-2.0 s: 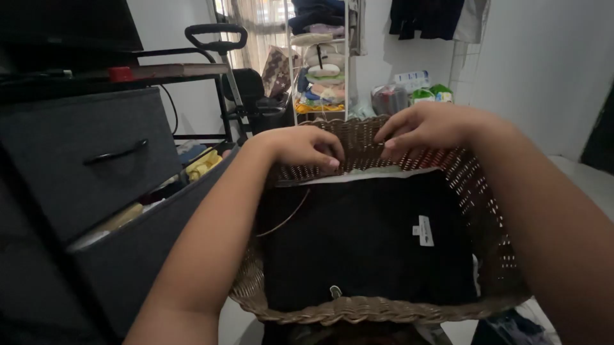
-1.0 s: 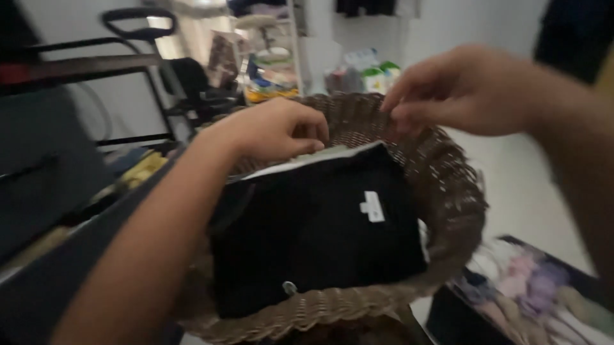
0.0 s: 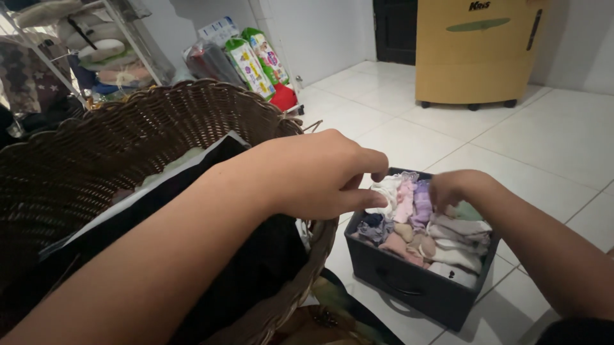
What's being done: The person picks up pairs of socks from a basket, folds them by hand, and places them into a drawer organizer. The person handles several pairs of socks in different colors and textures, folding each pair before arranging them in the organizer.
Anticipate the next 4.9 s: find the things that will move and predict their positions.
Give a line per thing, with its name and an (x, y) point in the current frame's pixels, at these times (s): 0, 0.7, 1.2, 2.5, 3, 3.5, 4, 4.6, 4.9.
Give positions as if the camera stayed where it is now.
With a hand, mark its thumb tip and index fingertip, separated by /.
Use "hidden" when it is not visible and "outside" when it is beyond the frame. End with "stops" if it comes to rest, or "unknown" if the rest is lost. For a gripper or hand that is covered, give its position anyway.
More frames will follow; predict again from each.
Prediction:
pale pink baby sock: hidden hidden (303, 94) (78, 201) (70, 187) (55, 183) (58, 183) (77, 210) (80, 208)
white baby sock: hidden hidden (320, 37) (158, 146) (146, 150) (134, 152) (153, 142) (139, 140) (137, 155)
left hand: (380, 202)/(368, 186) (296, 187)/(282, 183) (136, 151)/(129, 95) (77, 193)/(63, 171) (74, 189)/(52, 182) (55, 185)/(95, 172) (102, 201)/(71, 171) (94, 188)/(93, 170) (94, 179)/(93, 165)
right hand: (440, 215)/(435, 210) (451, 205)/(443, 203) (321, 50)/(310, 16) (182, 123)/(154, 134) (175, 141)/(163, 131) (159, 131)/(141, 127) (172, 137)/(183, 122) (162, 141)/(135, 128) (153, 155)/(146, 144)

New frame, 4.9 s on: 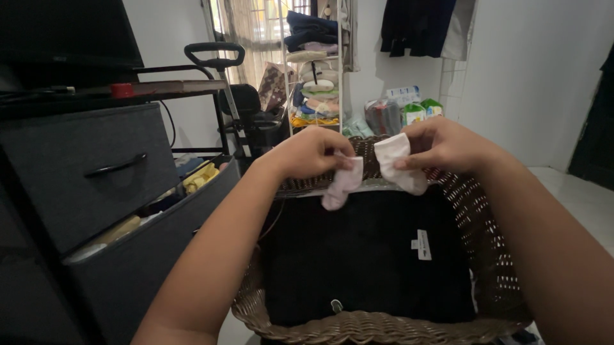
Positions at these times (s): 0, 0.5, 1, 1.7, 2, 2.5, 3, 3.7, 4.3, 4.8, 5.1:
pale pink baby sock: (342, 182) (347, 180) (348, 208) stops
white baby sock: (398, 165) (395, 176) (391, 209) stops
left hand: (352, 168)/(354, 159) (351, 161)/(348, 152) (346, 182)/(354, 171) (346, 168)/(346, 166) (344, 169)/(343, 170) (343, 170)/(341, 169) (345, 170)/(343, 173) (342, 178)/(343, 177) (331, 190)/(345, 184) (343, 192)/(348, 185) (339, 196)/(349, 184)
right hand: (397, 169)/(396, 160) (397, 168)/(392, 155) (393, 185)/(394, 180) (402, 333)/(411, 314) outside (405, 339)/(475, 328) (451, 306)/(455, 288) (398, 173)/(389, 174) (398, 180)/(390, 179) stops

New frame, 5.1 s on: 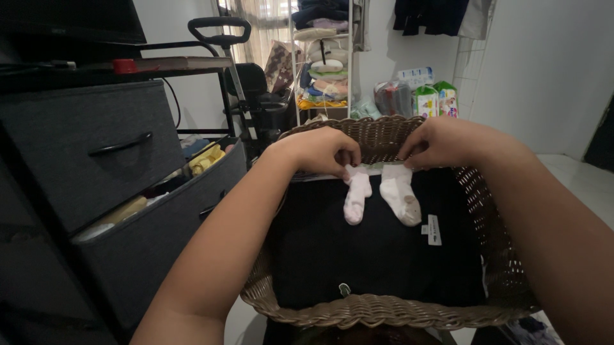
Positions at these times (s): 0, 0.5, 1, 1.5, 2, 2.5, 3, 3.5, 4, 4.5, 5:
pale pink baby sock: (357, 195) (351, 193) (354, 195) (353, 196) (355, 196) (372, 191) (344, 194) (365, 194) (356, 185) (357, 186) (354, 190)
white baby sock: (399, 195) (399, 195) (402, 200) (400, 206) (405, 199) (414, 198) (403, 202) (402, 204) (405, 202) (416, 187) (409, 185)
left hand: (346, 179)/(357, 167) (345, 171)/(349, 165) (347, 171)/(356, 167) (349, 175)/(349, 169) (334, 174)/(362, 173) (361, 166)/(380, 163) (350, 162)/(359, 177) (348, 180)/(359, 174) (346, 169)/(350, 163) (336, 165)/(351, 169) (355, 175)/(348, 169)
right hand: (409, 164)/(399, 164) (401, 171)/(394, 163) (399, 186)/(399, 177) (395, 194)/(395, 185) (394, 190)/(394, 177) (404, 189)/(404, 176) (416, 187)/(394, 177) (406, 195)/(394, 181) (407, 181)/(409, 175) (411, 166)/(419, 163) (405, 168)/(413, 167)

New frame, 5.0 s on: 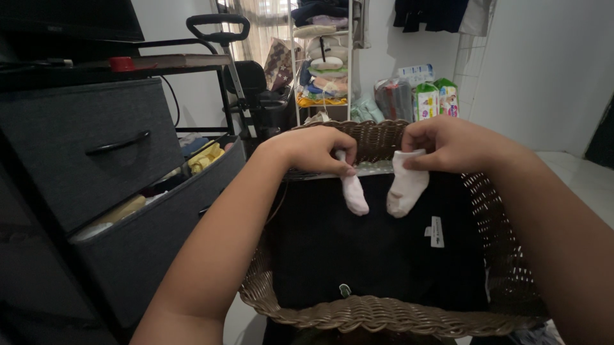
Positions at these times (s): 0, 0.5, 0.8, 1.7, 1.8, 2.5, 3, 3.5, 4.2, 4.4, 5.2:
pale pink baby sock: (353, 188) (353, 189) (352, 188) (352, 189) (352, 190) (350, 192) (352, 192) (343, 188) (341, 186) (344, 180) (338, 183)
white baby sock: (408, 183) (408, 182) (408, 183) (407, 183) (406, 184) (397, 188) (385, 188) (381, 183) (376, 175) (381, 171) (387, 178)
left hand: (353, 173)/(346, 167) (351, 173)/(348, 167) (352, 173)/(348, 168) (352, 175)/(347, 169) (353, 176)/(347, 170) (350, 178)/(348, 173) (355, 181)/(354, 173) (352, 178)/(345, 169) (345, 167)/(351, 156) (349, 159)/(355, 153) (351, 165)/(353, 159)
right hand: (404, 166)/(412, 165) (404, 162)/(412, 162) (404, 163)/(412, 162) (402, 163)/(410, 163) (401, 166)/(408, 165) (394, 174)/(396, 165) (384, 187)/(375, 166) (382, 182)/(370, 158) (380, 174)/(368, 149) (385, 170)/(371, 141) (388, 172)/(377, 148)

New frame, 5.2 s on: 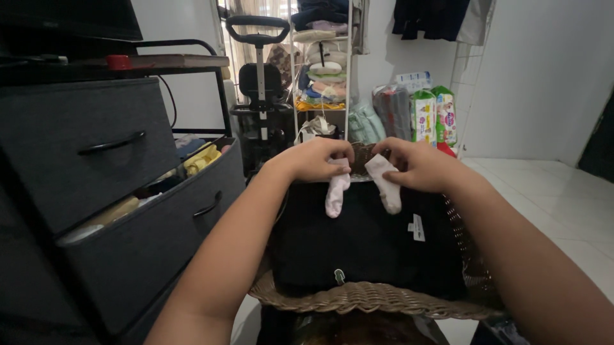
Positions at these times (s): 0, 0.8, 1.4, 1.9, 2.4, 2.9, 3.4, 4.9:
pale pink baby sock: (337, 188) (340, 197) (339, 195) (339, 195) (353, 186) (354, 182) (351, 179) (355, 173)
white baby sock: (386, 184) (385, 195) (382, 196) (381, 196) (374, 162) (372, 166) (371, 170) (377, 169)
left hand: (350, 170)/(353, 164) (335, 172)/(344, 175) (336, 192)/(353, 170) (335, 194)/(349, 173) (345, 168)/(350, 156) (350, 167)/(352, 156) (347, 159)/(352, 151) (356, 150)/(351, 143)
right hand: (386, 177)/(376, 153) (386, 184)/(371, 168) (387, 191)/(369, 168) (388, 189)/(371, 169) (384, 154)/(375, 134) (378, 157)/(373, 139) (374, 162)/(369, 146) (368, 177)/(360, 146)

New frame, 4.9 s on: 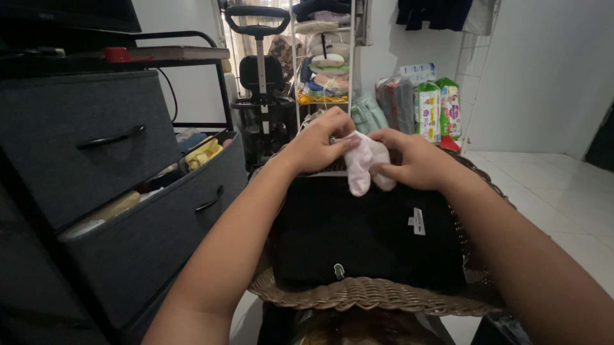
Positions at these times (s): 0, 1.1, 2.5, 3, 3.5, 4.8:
pale pink baby sock: (358, 167) (353, 173) (357, 180) (352, 177) (357, 178) (357, 177)
white baby sock: (381, 163) (388, 156) (378, 173) (370, 173) (371, 180) hidden
left hand: (359, 143)/(354, 136) (352, 149)/(354, 146) (362, 159)/(357, 150) (361, 153)/(354, 144) (363, 151)/(353, 146) (366, 149)/(356, 144)
right hand: (372, 171)/(363, 139) (391, 167)/(398, 163) (372, 165)/(377, 158) (371, 165)/(377, 158) (368, 173)/(376, 161) (368, 169)/(377, 166)

